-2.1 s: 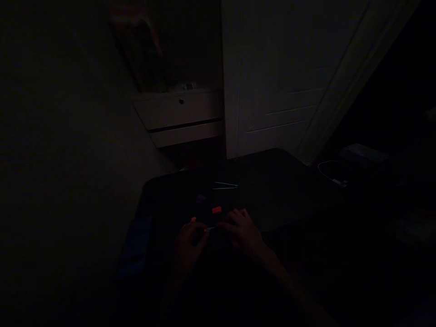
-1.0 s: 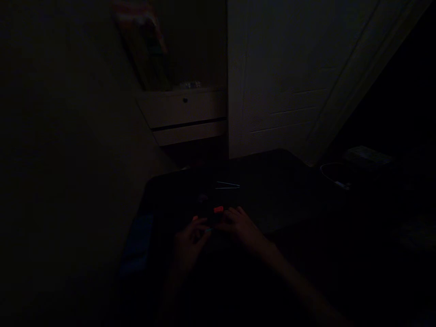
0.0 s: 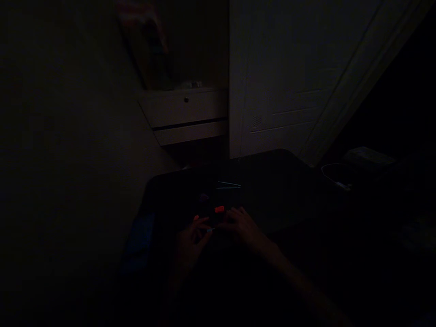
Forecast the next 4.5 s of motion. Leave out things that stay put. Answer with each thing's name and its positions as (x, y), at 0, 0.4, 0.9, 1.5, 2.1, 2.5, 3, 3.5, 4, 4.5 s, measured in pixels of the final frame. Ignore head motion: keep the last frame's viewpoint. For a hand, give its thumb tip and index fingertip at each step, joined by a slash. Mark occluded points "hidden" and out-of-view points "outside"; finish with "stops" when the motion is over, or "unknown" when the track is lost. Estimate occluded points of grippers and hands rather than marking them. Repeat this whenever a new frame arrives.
left hand: (210, 231)/(209, 219) (210, 231)/(209, 218) (209, 230)/(209, 221) (207, 228)/(207, 221) (201, 226)/(204, 223) (203, 229)/(207, 226) (209, 234)/(210, 231) (207, 231)/(210, 226) stops

